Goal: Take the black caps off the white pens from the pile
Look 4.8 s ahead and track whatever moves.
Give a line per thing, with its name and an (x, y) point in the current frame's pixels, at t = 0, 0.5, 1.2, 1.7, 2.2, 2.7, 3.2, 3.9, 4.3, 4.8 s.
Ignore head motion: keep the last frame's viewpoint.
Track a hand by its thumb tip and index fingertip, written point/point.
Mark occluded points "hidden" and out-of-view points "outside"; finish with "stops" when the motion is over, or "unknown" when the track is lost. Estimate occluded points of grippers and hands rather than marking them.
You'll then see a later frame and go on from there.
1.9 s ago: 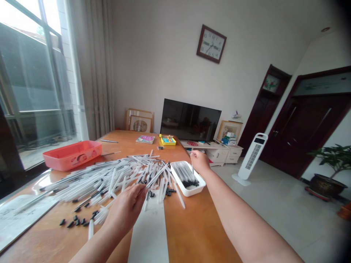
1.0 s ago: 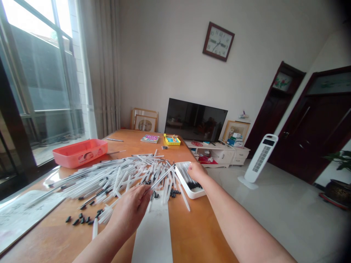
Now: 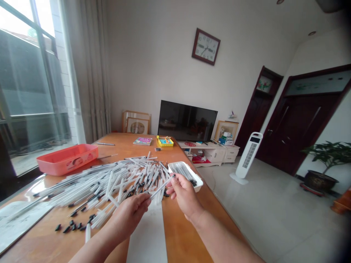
white pen with black tip: (162, 187) (163, 192) (191, 173) (187, 169) (187, 171) (184, 176) hidden hidden hidden hidden
translucent white pen barrel: hidden hidden hidden hidden hidden hidden hidden (162, 191) (154, 191) (150, 193)
left hand: (151, 201)/(151, 207) (153, 203)/(151, 214) (147, 195)/(148, 191) (146, 196)/(147, 193) (146, 196)/(147, 194) (146, 195)/(147, 193) (135, 188)/(136, 186) (120, 195)/(125, 192) (128, 200)/(131, 201) (135, 198)/(137, 199)
right hand: (173, 178)/(170, 177) (177, 182)/(173, 181) (198, 174)/(199, 175) (194, 173)/(194, 172) (194, 177)/(191, 175) (191, 181)/(189, 185) (189, 179)/(187, 182) (168, 191)/(165, 191) (164, 193)/(162, 196) (162, 192)/(158, 184)

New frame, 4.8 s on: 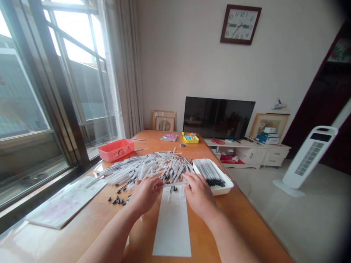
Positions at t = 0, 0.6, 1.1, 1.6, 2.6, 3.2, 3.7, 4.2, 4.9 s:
translucent white pen barrel: (174, 184) (179, 179) (181, 179) (186, 175) (183, 177) (178, 185) (173, 187) (180, 185) (183, 182)
thin black ink refill: hidden hidden hidden (157, 175) (156, 173) (158, 179) (166, 182) hidden hidden
left hand: (162, 187)/(163, 188) (158, 192)/(157, 194) (154, 190)/(154, 193) (155, 178)/(155, 179) (146, 171)/(145, 172) (150, 175)/(150, 175) (163, 179)/(164, 173) (164, 188)/(169, 176) (170, 196)/(174, 195)
right hand: (186, 185)/(182, 177) (186, 186)/(184, 186) (188, 185)/(185, 184) (194, 181)/(190, 179) (194, 183)/(189, 179) (187, 189)/(182, 187) (180, 193)/(178, 191) (186, 187)/(184, 187) (188, 183)/(186, 185)

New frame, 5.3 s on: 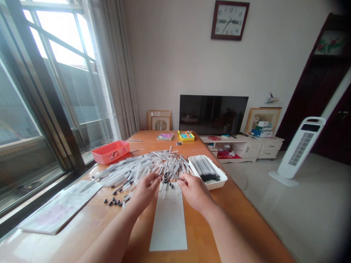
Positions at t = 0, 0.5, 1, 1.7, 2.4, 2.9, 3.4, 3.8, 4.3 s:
translucent white pen barrel: (175, 180) (165, 180) (165, 180) (165, 179) (164, 179) (165, 180) (165, 181) (162, 179) (137, 169)
small black pen tip cap: (161, 178) (153, 173) (154, 173) (154, 174) (153, 173) (154, 174) (156, 176) hidden hidden
left hand: (164, 180)/(164, 185) (151, 170)/(153, 174) (154, 172)/(155, 176) (155, 173)/(158, 176) (154, 172)/(156, 173) (155, 173)/(159, 173) (156, 173)/(158, 170) (152, 172)/(153, 170) (133, 166)/(132, 164)
right hand: (181, 182)/(179, 184) (176, 188)/(173, 190) (176, 188)/(173, 189) (176, 184)/(176, 188) (175, 184)/(175, 189) (176, 182)/(174, 192) (175, 182)/(174, 192) (182, 177)/(181, 183) (176, 187)/(171, 186)

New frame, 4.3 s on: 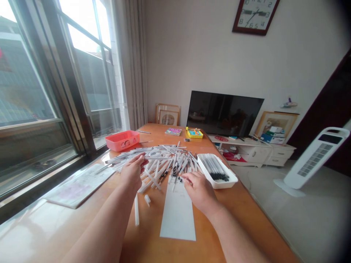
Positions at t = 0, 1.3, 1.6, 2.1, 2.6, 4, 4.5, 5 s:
translucent white pen barrel: (149, 159) (152, 157) (155, 158) (162, 162) (164, 164) stops
clear pen cap: (148, 200) (151, 191) (177, 169) (178, 165) (176, 166) stops
left hand: (146, 156)/(145, 153) (143, 158)/(142, 154) (145, 159)/(145, 155) (151, 160)/(152, 157) (154, 160)/(154, 158) (156, 162)/(155, 160) stops
right hand: (187, 181)/(182, 179) (156, 194)/(153, 194) (179, 169)/(180, 169) (182, 164)/(184, 166) (180, 165)/(182, 167) stops

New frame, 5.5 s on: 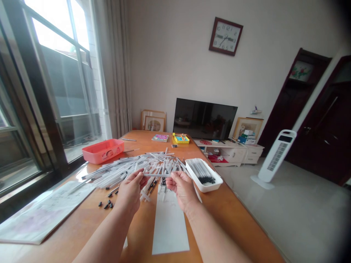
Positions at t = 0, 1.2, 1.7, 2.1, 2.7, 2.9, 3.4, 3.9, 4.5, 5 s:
translucent white pen barrel: (156, 175) (152, 184) (151, 191) (155, 194) (170, 191) (176, 195) (203, 167) (202, 166) (199, 169) hidden
left hand: (145, 173)/(145, 169) (150, 173)/(146, 164) (152, 173)/(148, 164) (161, 178)/(154, 162) (172, 194)/(175, 176) (175, 198)/(182, 182) (165, 184)/(165, 171) (164, 182)/(164, 174) (162, 181)/(161, 174) (161, 180)/(160, 173)
right hand: (174, 172)/(173, 174) (159, 193)/(158, 195) (157, 190)/(156, 192) (164, 174)/(157, 169) (183, 190)/(184, 195) (182, 197)/(184, 201) (207, 174)/(207, 176) (207, 173)/(206, 171) (202, 176)/(202, 174) unknown

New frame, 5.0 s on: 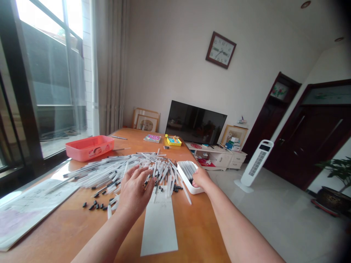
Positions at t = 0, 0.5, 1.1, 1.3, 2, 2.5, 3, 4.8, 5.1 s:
translucent white pen barrel: hidden hidden (163, 187) (165, 188) (156, 187) (167, 188) (173, 187) (166, 185) (159, 194)
left hand: (154, 180)/(153, 173) (134, 168)/(134, 165) (121, 185)/(128, 178) (126, 193)/(134, 188) (151, 189)/(151, 192) (152, 187)/(153, 185) (140, 186)/(143, 183) (149, 178)/(146, 180) (151, 175)/(147, 178)

